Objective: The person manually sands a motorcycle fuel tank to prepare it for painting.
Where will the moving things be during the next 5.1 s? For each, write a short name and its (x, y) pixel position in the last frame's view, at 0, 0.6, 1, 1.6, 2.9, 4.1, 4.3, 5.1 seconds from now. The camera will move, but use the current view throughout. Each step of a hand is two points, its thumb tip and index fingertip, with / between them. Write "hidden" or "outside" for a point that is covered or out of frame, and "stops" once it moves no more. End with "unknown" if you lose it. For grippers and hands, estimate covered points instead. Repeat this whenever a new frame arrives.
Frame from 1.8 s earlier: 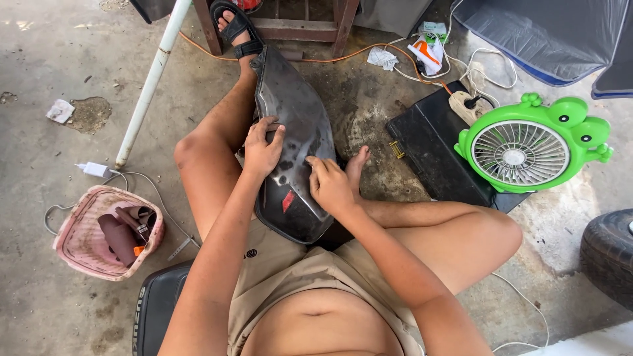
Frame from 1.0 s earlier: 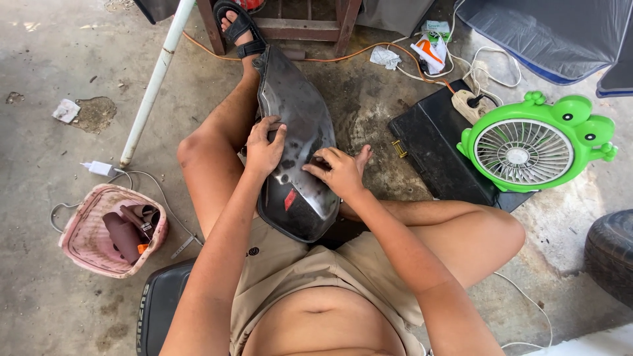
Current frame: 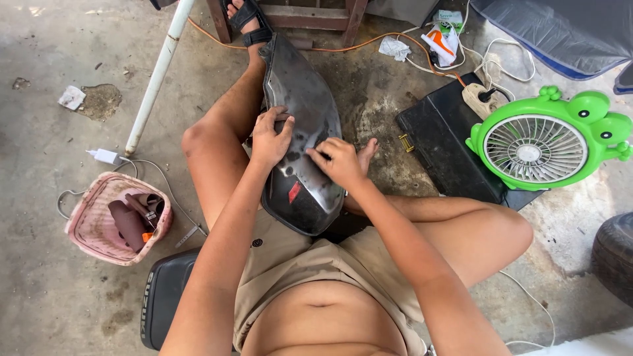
right hand: (310, 150)/(319, 154) (319, 116)/(326, 124) (312, 120)/(325, 130) (307, 135)/(324, 143) (311, 132)/(332, 148) (324, 118)/(336, 139) (304, 144)/(324, 162) (305, 144)/(324, 160)

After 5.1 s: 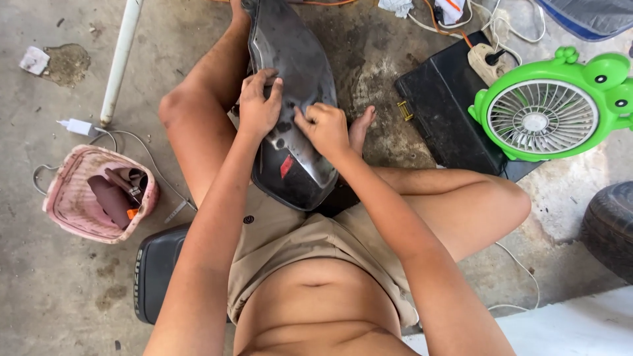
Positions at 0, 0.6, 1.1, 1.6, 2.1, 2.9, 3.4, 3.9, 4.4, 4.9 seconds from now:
left hand: (279, 83)/(277, 75) (273, 80)/(273, 71) (274, 84)/(272, 73) (273, 85)/(271, 74) (275, 85)/(273, 76) (273, 81)/(271, 70) (271, 80)/(269, 68) stops
right hand: (294, 111)/(315, 128) (306, 96)/(318, 113) (296, 118)/(308, 135) (294, 117)/(308, 135) (302, 103)/(311, 120) (301, 115)/(312, 132) (301, 108)/(310, 124) (304, 92)/(315, 107) (302, 88)/(314, 105) (298, 101)/(311, 118)

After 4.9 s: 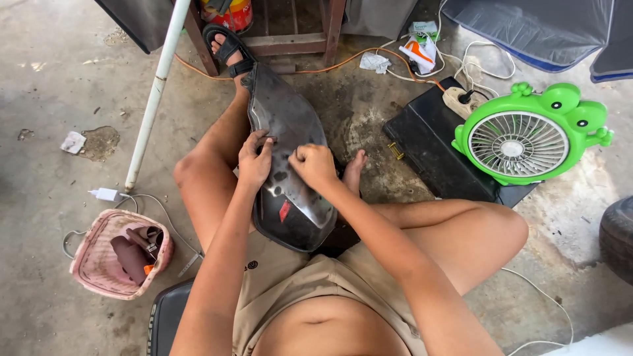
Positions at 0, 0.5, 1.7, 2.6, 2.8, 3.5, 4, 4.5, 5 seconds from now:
reddish-brown sandpaper sheet: hidden hidden hidden hidden hidden hidden hidden (344, 145) (344, 167)
left hand: (269, 139)/(269, 131) (267, 137)/(265, 129) (266, 139)/(266, 130) (272, 143)/(270, 134) (272, 144)/(271, 135) (271, 143)/(271, 134) (270, 143)/(271, 134) (268, 145)/(267, 137) (334, 171)/(326, 152)
right hand: (296, 154)/(308, 167) (292, 165)/(305, 177) (303, 137)/(310, 151) (300, 144)/(310, 157) (291, 163)/(302, 176) (301, 145)/(309, 157) (294, 155)/(304, 168) (360, 120)/(357, 141) (373, 135)/(356, 157)

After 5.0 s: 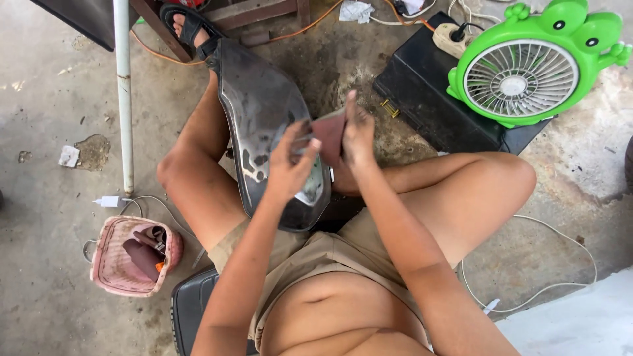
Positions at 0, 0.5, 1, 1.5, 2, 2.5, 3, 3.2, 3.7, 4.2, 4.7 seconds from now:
reddish-brown sandpaper sheet: (329, 135) (307, 151) (306, 156) (292, 154) (288, 146) (291, 146) (291, 172) (260, 153) (263, 146) hidden hidden
left hand: (317, 142)/(306, 122) (297, 138)/(301, 131) (291, 142)/(298, 134) (289, 146)/(280, 129) (269, 140)/(272, 126) (262, 144)/(270, 131) (289, 149)/(294, 144) (259, 128)/(249, 124) (276, 151)/(255, 133) (288, 121)/(278, 115) (285, 123)/(275, 117)
right hand: (355, 93)/(342, 122) (317, 149)/(318, 130) (317, 162)/(322, 162) (308, 178)/(300, 168) (313, 159)/(326, 161) (312, 160)/(319, 150) (302, 179)/(298, 173) (314, 155)/(312, 153) (321, 143)/(319, 143) (318, 135)/(312, 144) (319, 139)/(308, 151)

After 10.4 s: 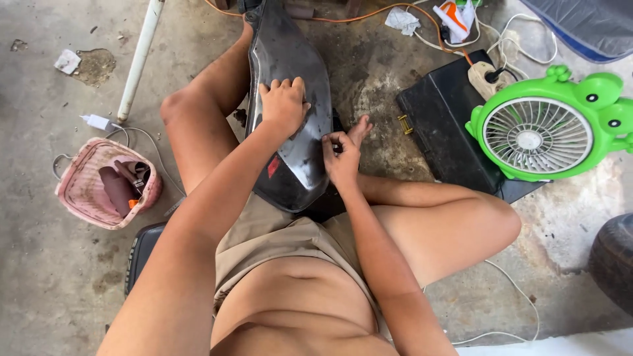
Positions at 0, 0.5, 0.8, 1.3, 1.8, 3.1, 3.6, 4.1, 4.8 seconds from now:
dark grey motorcycle fuel tank: (291, 107) (294, 108) (294, 107) (293, 105) (292, 103) (300, 104) (301, 107) stops
left hand: (305, 105)/(297, 97) (312, 112)/(306, 104) (305, 127)/(295, 119) (300, 122)/(290, 112) (301, 121)/(291, 112) (301, 117)/(290, 106) (302, 118)/(291, 106) (309, 119)/(299, 108) (305, 123)/(294, 111)
right hand: (324, 139)/(327, 140) (329, 138)/(328, 138) (323, 136)/(329, 133) (315, 130)/(315, 132) (321, 126)/(320, 128) (339, 130)/(342, 133) (350, 130)/(346, 130) (351, 134)/(347, 133) (338, 127)/(344, 124)

